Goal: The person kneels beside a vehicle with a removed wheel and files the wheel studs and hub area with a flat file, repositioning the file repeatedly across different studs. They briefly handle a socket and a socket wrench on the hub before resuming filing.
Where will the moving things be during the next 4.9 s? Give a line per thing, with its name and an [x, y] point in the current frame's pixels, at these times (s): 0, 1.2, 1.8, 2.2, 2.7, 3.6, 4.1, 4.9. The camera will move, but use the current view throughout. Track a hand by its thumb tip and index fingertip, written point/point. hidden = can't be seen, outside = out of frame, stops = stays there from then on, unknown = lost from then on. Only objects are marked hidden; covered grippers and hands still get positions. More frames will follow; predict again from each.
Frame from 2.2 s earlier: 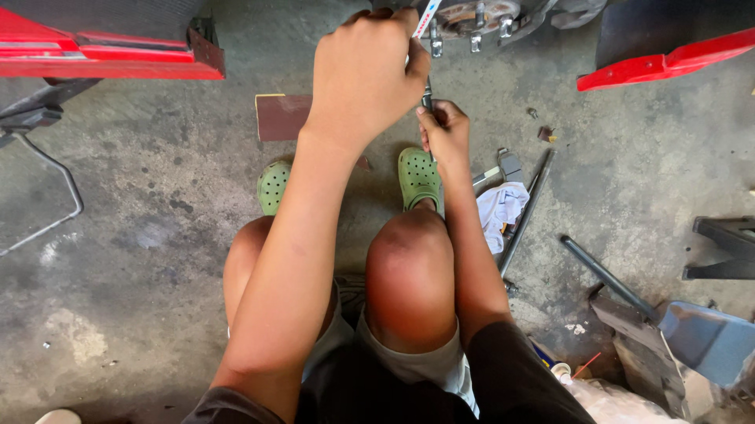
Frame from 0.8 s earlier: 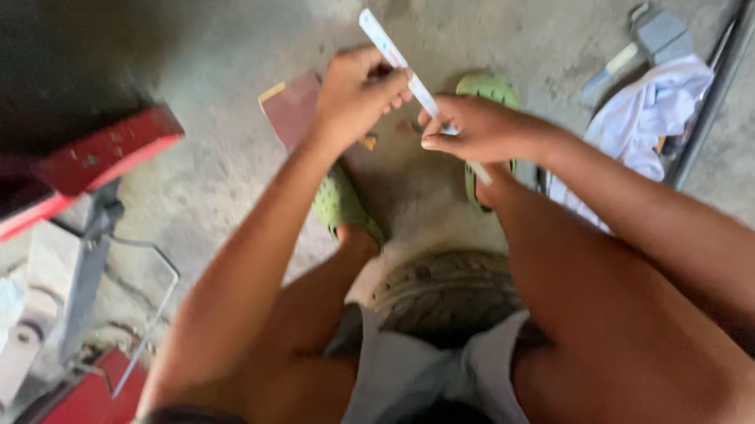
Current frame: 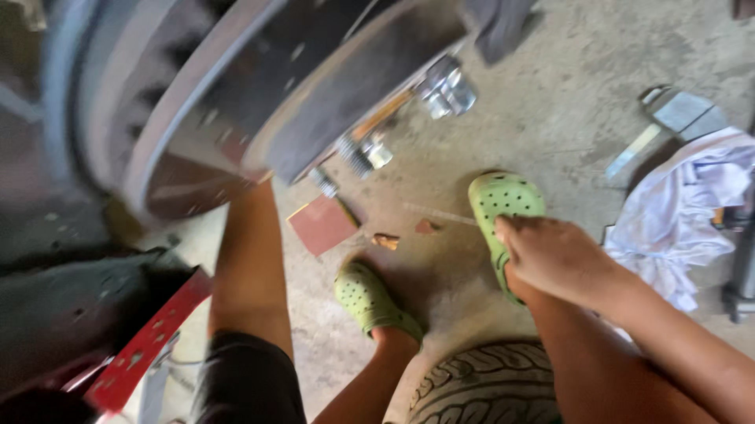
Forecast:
hacksaw blade (thin flat file): [486, 225] [575, 165] [535, 203] [448, 264] [313, 215] [308, 205] [299, 211] [305, 212]
left hand: [261, 79]/[241, 63] [524, 171]/[526, 179] [407, 198]/[427, 202] [407, 326]/[384, 269] [309, 236]/[281, 207] [287, 210]/[278, 200] [276, 214]/[273, 203] [291, 210]/[273, 204]
right hand: [512, 247]/[510, 236] [560, 163]/[574, 151] [541, 214]/[546, 205] [481, 284]/[460, 252] [465, 178]/[425, 157] [442, 116]/[412, 104] [437, 122]/[397, 112] [437, 123]/[406, 112]

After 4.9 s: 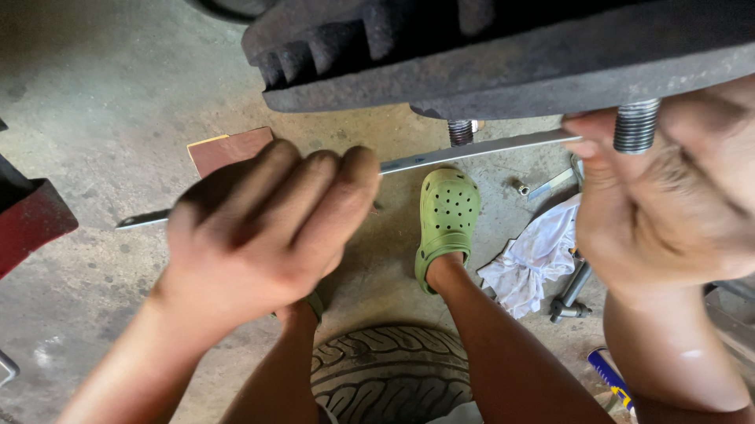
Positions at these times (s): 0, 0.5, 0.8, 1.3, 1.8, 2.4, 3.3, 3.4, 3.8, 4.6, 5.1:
hacksaw blade (thin flat file): [377, 170] [354, 176] [330, 176] [339, 177] [373, 170] [389, 156] [373, 157] [373, 155] [346, 159] [349, 154] [361, 161]
left hand: [366, 162]/[362, 147] [305, 180]/[321, 168] [291, 183]/[303, 172] [327, 160]/[329, 150] [338, 171]/[333, 163] [331, 157]/[337, 152] [335, 157]/[343, 146] [335, 158]/[344, 143] [301, 162]/[301, 162] [322, 157]/[342, 141] [325, 170]/[342, 148]
right hand: [581, 124]/[575, 100] [543, 137]/[557, 121] [537, 132]/[533, 115] [565, 120]/[546, 110] [593, 127]/[580, 115] [587, 124]/[576, 112] [620, 115]/[608, 99] [614, 112]/[605, 96] [548, 132]/[553, 123] [585, 135]/[590, 111] [580, 110]/[578, 99]

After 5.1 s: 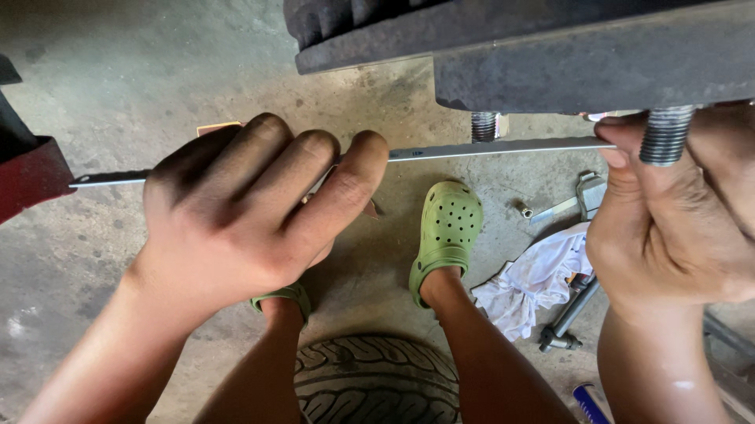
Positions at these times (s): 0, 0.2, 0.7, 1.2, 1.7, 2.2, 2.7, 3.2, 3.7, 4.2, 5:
hacksaw blade (thin flat file): [377, 157] [361, 157] [352, 156] [341, 159] [332, 163] [328, 168] [317, 175] [313, 163] [331, 176] [322, 164] [325, 163]
left hand: [340, 161]/[362, 139] [320, 150]/[349, 136] [305, 142]/[337, 138] [270, 145]/[325, 140] [279, 150]/[324, 138] [279, 156]/[313, 145] [265, 188]/[298, 152] [265, 173]/[302, 136] [283, 175]/[313, 145] [255, 184]/[299, 143] [266, 187]/[306, 142]
right hand: [606, 132]/[606, 121] [590, 123]/[589, 114] [597, 123]/[594, 110] [563, 137]/[573, 119] [551, 143]/[558, 126] [544, 148]/[550, 134] [540, 144]/[538, 127] [542, 138]/[545, 121] [547, 147]/[565, 127] [559, 148]/[571, 124] [552, 145]/[564, 124]

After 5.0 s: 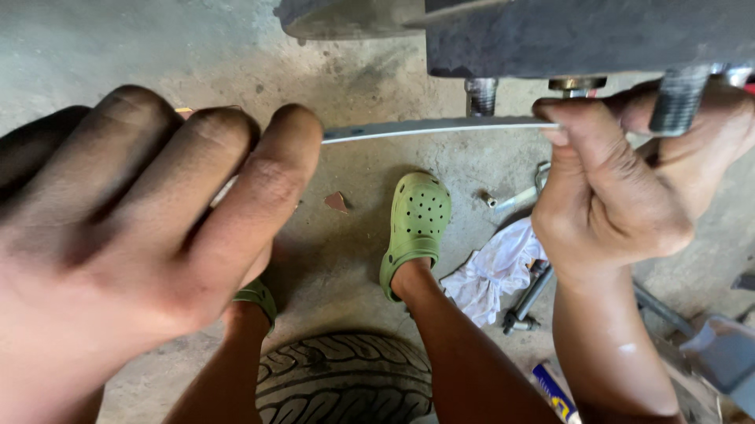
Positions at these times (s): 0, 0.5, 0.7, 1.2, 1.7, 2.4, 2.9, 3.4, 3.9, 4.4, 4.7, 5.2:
hacksaw blade (thin flat file): [304, 139] [288, 135] [284, 132] [340, 129] [326, 131] [329, 144] [309, 179] [375, 221] [413, 225] [258, 202] [150, 186] [170, 177]
left hand: [237, 165]/[284, 112] [223, 167]/[269, 127] [226, 155]/[274, 116] [368, 151]/[364, 111] [332, 140]/[360, 108] [337, 157]/[338, 131] [359, 204]/[370, 167] [207, 6]/outside [195, 16]/outside [387, 250]/[413, 216] [315, 202]/[329, 175] [306, 185]/[330, 161]
right hand: [537, 123]/[552, 99] [527, 111]/[539, 90] [523, 116]/[529, 99] [505, 129]/[527, 102] [507, 135]/[529, 120] [499, 132]/[528, 120] [441, 209]/[446, 182] [430, 247]/[437, 231] [452, 256]/[450, 230] [493, 230]/[494, 235] [452, 234]/[458, 230] [449, 226]/[448, 219]

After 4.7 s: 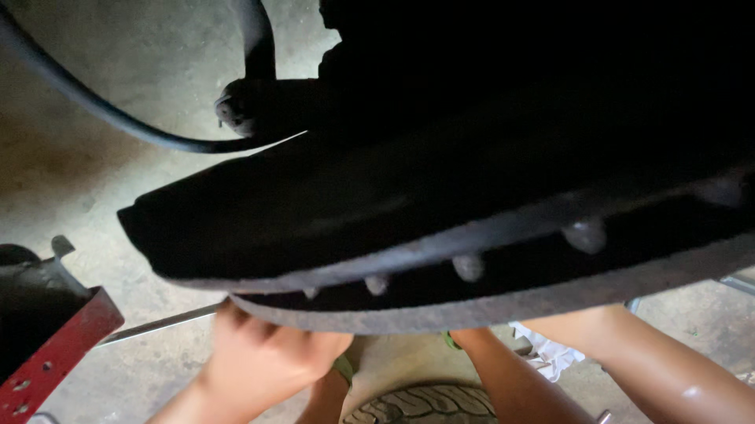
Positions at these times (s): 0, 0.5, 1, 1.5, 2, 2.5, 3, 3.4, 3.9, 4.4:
hacksaw blade (thin flat file): [218, 309] [230, 300] [232, 313] [249, 318] [258, 308] [251, 301] [285, 295] [277, 295] [258, 300] [261, 293]
left hand: [335, 302]/[338, 280] [315, 299]/[326, 280] [313, 293]/[337, 259] [302, 329]/[324, 251] [311, 301]/[324, 246] [310, 293]/[311, 262] [317, 286]/[328, 251] [315, 282]/[322, 255] [289, 294]/[307, 268] [295, 282]/[309, 261]
right hand: [493, 286]/[498, 281] [488, 278]/[489, 269] [458, 269]/[448, 250] [451, 268]/[443, 254] [446, 256]/[433, 240] [473, 242]/[451, 241] [463, 236]/[448, 241] [462, 229]/[431, 228] [459, 244]/[420, 226] [459, 235]/[419, 224]

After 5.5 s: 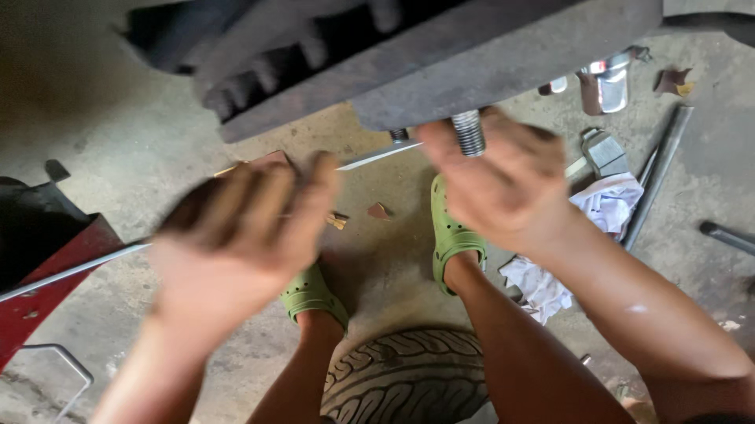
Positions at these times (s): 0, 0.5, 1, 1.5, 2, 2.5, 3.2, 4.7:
hacksaw blade (thin flat file): [277, 193] [280, 196] [274, 200] [320, 178] [334, 175] [326, 171] [325, 172] [336, 178]
left hand: [297, 174]/[322, 152] [300, 180]/[318, 167] [320, 180]/[320, 168] [304, 182]/[327, 161] [326, 164]/[345, 145] [326, 168]/[338, 149] [300, 180]/[329, 156] [325, 180]/[336, 165]
right hand: [467, 141]/[426, 120] [467, 142]/[429, 126] [465, 131]/[418, 119] [469, 131]/[426, 119] [484, 127]/[431, 119] [483, 137]/[440, 127] [465, 128]/[427, 121] [494, 128]/[433, 112]

